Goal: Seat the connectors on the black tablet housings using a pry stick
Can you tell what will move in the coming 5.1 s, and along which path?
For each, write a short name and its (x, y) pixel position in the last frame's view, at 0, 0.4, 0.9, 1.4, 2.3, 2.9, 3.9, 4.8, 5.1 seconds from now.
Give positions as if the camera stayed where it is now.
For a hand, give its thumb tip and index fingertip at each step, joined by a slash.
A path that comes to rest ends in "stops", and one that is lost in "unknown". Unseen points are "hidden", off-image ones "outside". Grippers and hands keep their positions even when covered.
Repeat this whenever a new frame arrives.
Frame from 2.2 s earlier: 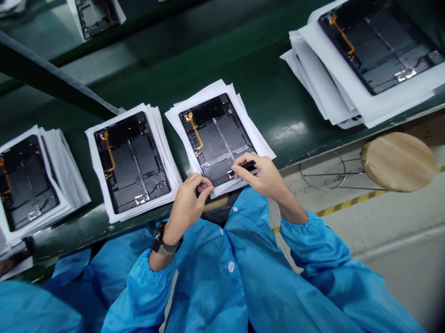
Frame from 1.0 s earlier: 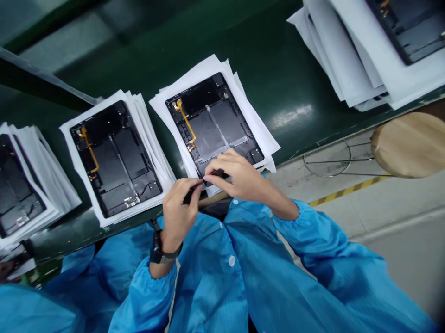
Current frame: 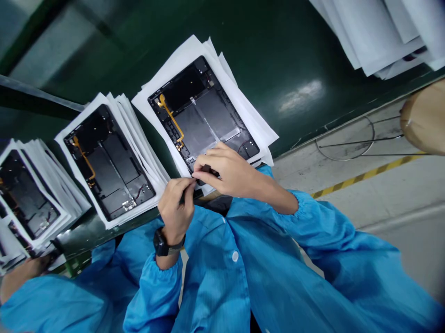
black pry stick: (208, 170) (208, 171) (215, 167) (219, 163) (219, 162) (217, 163) (220, 161) stops
left hand: (192, 186)/(197, 184) (191, 189)/(199, 182) (189, 193)/(205, 182) (193, 186)/(202, 182) (204, 179)/(189, 178) (196, 183)/(192, 180) (191, 186)/(199, 184) (192, 178)/(197, 184) (199, 178)/(198, 180)
right hand: (193, 172)/(198, 176) (194, 172)/(198, 177) (199, 169)/(203, 175) (204, 166)/(208, 172) (205, 164)/(208, 170) (204, 165)/(208, 172) (206, 164)/(209, 170) (207, 163)/(212, 170) (209, 162)/(212, 169)

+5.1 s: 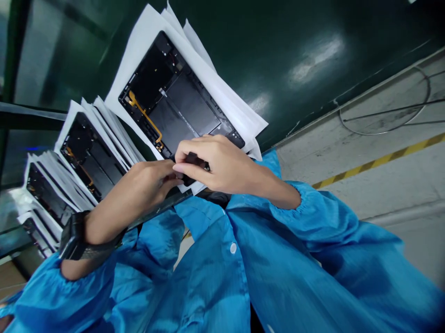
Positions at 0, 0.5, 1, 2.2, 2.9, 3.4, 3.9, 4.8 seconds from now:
black pry stick: (195, 160) (201, 158) (206, 154) (236, 122) (246, 110) (247, 107) (244, 111) (241, 113)
left hand: (181, 178)/(182, 180) (180, 175)/(180, 180) (180, 186)/(184, 183) (181, 183)/(180, 184) (184, 186)/(179, 183) (188, 191)/(183, 183) (181, 190)/(182, 187) (180, 189)/(179, 186)
right hand: (177, 165)/(183, 172) (180, 163)/(188, 171) (186, 160)/(193, 167) (217, 125)/(220, 133) (232, 114)/(234, 122) (234, 113)/(234, 117) (232, 110)/(233, 120) (228, 109)/(231, 120)

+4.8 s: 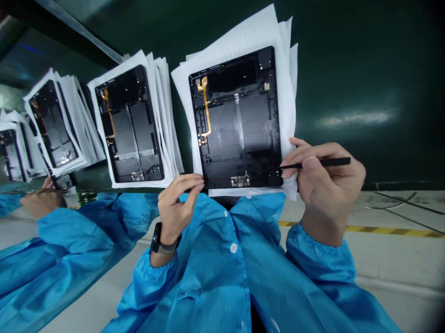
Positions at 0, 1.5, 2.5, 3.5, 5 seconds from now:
black pry stick: (314, 164) (321, 165) (321, 174) (215, 174) (216, 175)
left hand: (202, 186)/(204, 184) (197, 189)/(209, 184) (213, 183)/(206, 187) (209, 185)/(205, 187) (209, 185)/(206, 187)
right hand: (306, 155)/(297, 162) (311, 156)/(300, 163) (298, 168)/(293, 173) (207, 175)/(209, 183) (209, 174)/(211, 182)

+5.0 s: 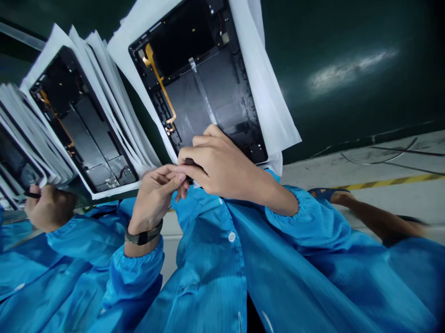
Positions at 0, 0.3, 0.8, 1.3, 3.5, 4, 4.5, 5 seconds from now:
black pry stick: (191, 163) (189, 164) (190, 164) (190, 163) hidden hidden (196, 162) (201, 159)
left hand: (187, 176)/(187, 178) (186, 176)/(185, 179) (186, 175)/(187, 181) (187, 176)/(187, 182) (194, 158)/(196, 162) unknown

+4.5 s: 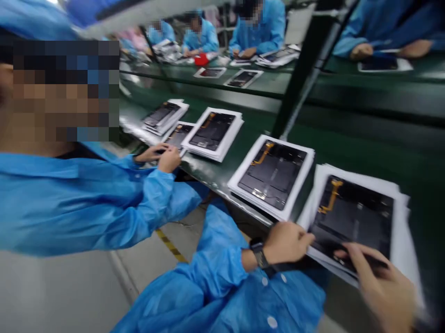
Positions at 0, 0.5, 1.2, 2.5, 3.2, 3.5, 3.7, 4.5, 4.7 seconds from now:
black pry stick: (366, 260) (364, 260) (342, 250) (352, 256) (365, 265) stops
left hand: (313, 236)/(304, 245) (311, 268)/(320, 253) (306, 271)/(315, 255) (304, 261)/(312, 244) (307, 260)/(313, 245) (315, 264)/(321, 247) (318, 264)/(330, 252) (311, 260)/(330, 253) (311, 260)/(329, 253)
right hand: (347, 244)/(345, 247) (349, 246)/(342, 253) (329, 238)/(324, 245) (337, 245)/(332, 250) (351, 253)/(345, 259) (352, 254)/(347, 260) (353, 254)/(347, 259) (352, 254)/(347, 261) (355, 257)/(348, 262)

